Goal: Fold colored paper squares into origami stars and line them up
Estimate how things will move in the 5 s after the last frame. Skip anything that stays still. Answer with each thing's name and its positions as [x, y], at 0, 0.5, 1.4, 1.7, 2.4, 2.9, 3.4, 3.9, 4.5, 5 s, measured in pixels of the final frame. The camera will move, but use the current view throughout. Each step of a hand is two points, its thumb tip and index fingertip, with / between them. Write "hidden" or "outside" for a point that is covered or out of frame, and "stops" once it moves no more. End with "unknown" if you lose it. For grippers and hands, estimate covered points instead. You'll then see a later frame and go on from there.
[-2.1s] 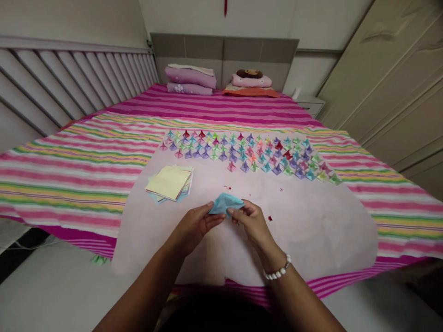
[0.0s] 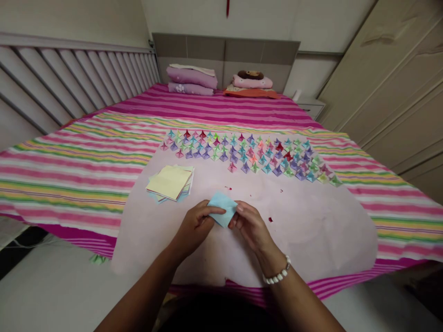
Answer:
light blue origami paper: [222, 208] [221, 207] [223, 201] [231, 213] [224, 212] [221, 218] [218, 217] [222, 206] [228, 213] [224, 207]
left hand: [215, 219]/[227, 213] [226, 211]/[218, 204] [220, 207]/[219, 213] [222, 223]/[222, 227] [220, 213]/[222, 207] [214, 210]/[216, 214] [223, 211]/[218, 203] [224, 214]/[222, 212] [221, 217]/[215, 215] [225, 214]/[220, 212]
right hand: [234, 207]/[228, 209] [224, 211]/[228, 212] [240, 201]/[232, 207] [230, 220]/[228, 201] [226, 213]/[229, 214] [229, 218]/[226, 215] [223, 214]/[226, 216] [229, 208]/[233, 212] [231, 208]/[229, 211] [223, 213]/[225, 213]

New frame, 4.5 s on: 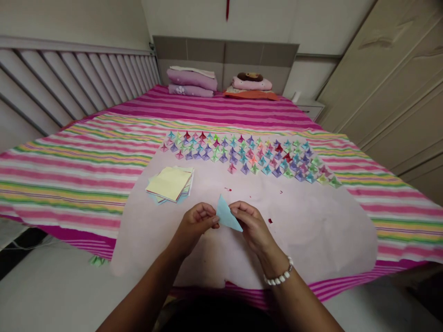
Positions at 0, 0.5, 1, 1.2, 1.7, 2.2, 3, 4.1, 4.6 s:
light blue origami paper: [227, 215] [224, 208] [220, 214] [220, 212] [220, 213] [226, 216] [225, 214] [213, 205] [217, 207]
left hand: [221, 218]/[214, 216] [225, 216]/[219, 214] [220, 216]/[219, 219] [220, 217]/[219, 213] [218, 215]/[224, 205] [226, 215]/[227, 204] [221, 224]/[228, 217] [214, 206]/[214, 209] [218, 214]/[220, 207]
right hand: [230, 210]/[229, 213] [222, 215]/[224, 215] [228, 215]/[225, 218] [229, 216]/[225, 219] [230, 217]/[222, 217] [231, 212]/[229, 208] [229, 210]/[227, 209] [224, 216]/[221, 219] [225, 215]/[225, 223]

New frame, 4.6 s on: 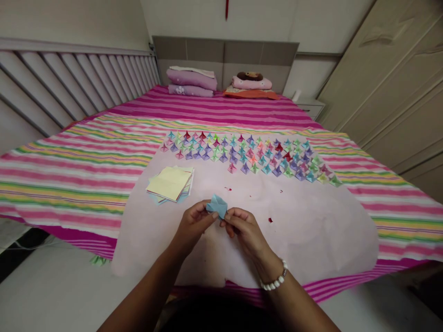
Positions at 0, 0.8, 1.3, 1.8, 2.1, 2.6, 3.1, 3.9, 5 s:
light blue origami paper: [217, 207] [214, 204] [216, 204] [221, 207] [220, 206] [218, 212] [219, 219] [221, 215] [222, 208]
left hand: [218, 214]/[220, 207] [216, 207]/[219, 203] [217, 209]/[217, 208] [223, 215]/[223, 213] [222, 212]/[220, 210] [220, 206]/[216, 209] [221, 206]/[218, 215] [221, 215]/[219, 213] [220, 211]/[214, 198]
right hand: [225, 214]/[225, 222] [229, 209]/[225, 214] [225, 214]/[224, 218] [232, 212]/[224, 203] [223, 217]/[220, 213] [219, 219]/[224, 229] [220, 219]/[225, 222] [224, 216]/[225, 209] [227, 211]/[232, 194]

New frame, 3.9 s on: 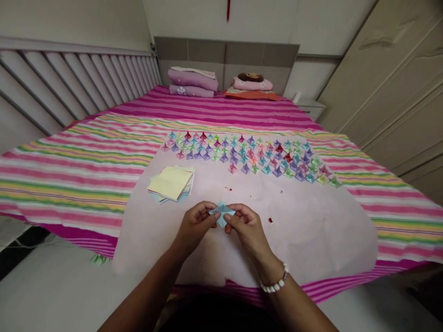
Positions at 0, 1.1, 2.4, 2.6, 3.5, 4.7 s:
left hand: [222, 214]/[220, 212] [221, 210]/[215, 198] [219, 212]/[222, 205] [222, 212]/[223, 210] [224, 214]/[222, 207] [222, 212]/[221, 205]
right hand: [225, 215]/[225, 209] [228, 210]/[232, 194] [228, 213]/[228, 212] [227, 213]/[227, 213] [226, 214]/[227, 210] [229, 210]/[229, 217]

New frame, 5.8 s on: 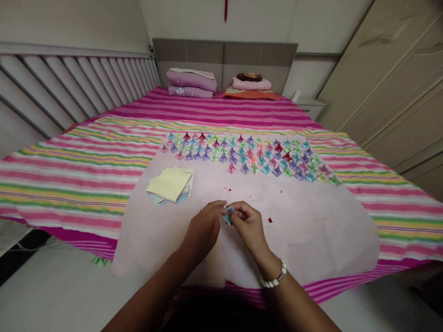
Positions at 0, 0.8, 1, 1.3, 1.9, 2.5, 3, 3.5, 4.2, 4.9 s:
left hand: [215, 218]/[228, 214] [223, 213]/[221, 210] [226, 212]/[221, 202] [226, 209]/[220, 217] [225, 211]/[222, 209] [224, 214]/[220, 213] [221, 215]/[221, 215] [225, 214]/[217, 214] [223, 212]/[220, 214] [223, 217]/[225, 207]
right hand: [229, 214]/[228, 210] [221, 216]/[225, 216] [220, 218]/[225, 218] [220, 218]/[222, 223] [222, 215]/[226, 223] [224, 216]/[226, 208] [227, 216]/[229, 214] [227, 216]/[226, 212] [224, 214]/[225, 217] [226, 215]/[235, 206]

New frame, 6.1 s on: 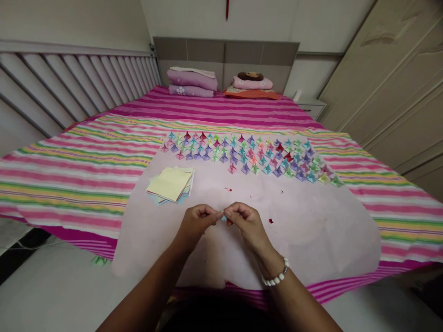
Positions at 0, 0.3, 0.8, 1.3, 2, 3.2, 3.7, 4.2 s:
light blue origami paper: [224, 216] [223, 216] [224, 212] [229, 201] [228, 192] stops
left hand: [223, 214]/[215, 220] [220, 210]/[216, 218] [222, 205]/[215, 216] [221, 201]/[221, 201] [225, 192]/[228, 192] [223, 193]/[224, 191] [221, 195]/[227, 192] [223, 197]/[227, 193]
right hand: [226, 211]/[226, 216] [226, 211]/[230, 219] [228, 206]/[230, 211] [232, 198]/[233, 199] [232, 190]/[231, 188] [233, 194]/[230, 195] [236, 196]/[232, 195] [236, 196]/[233, 194]

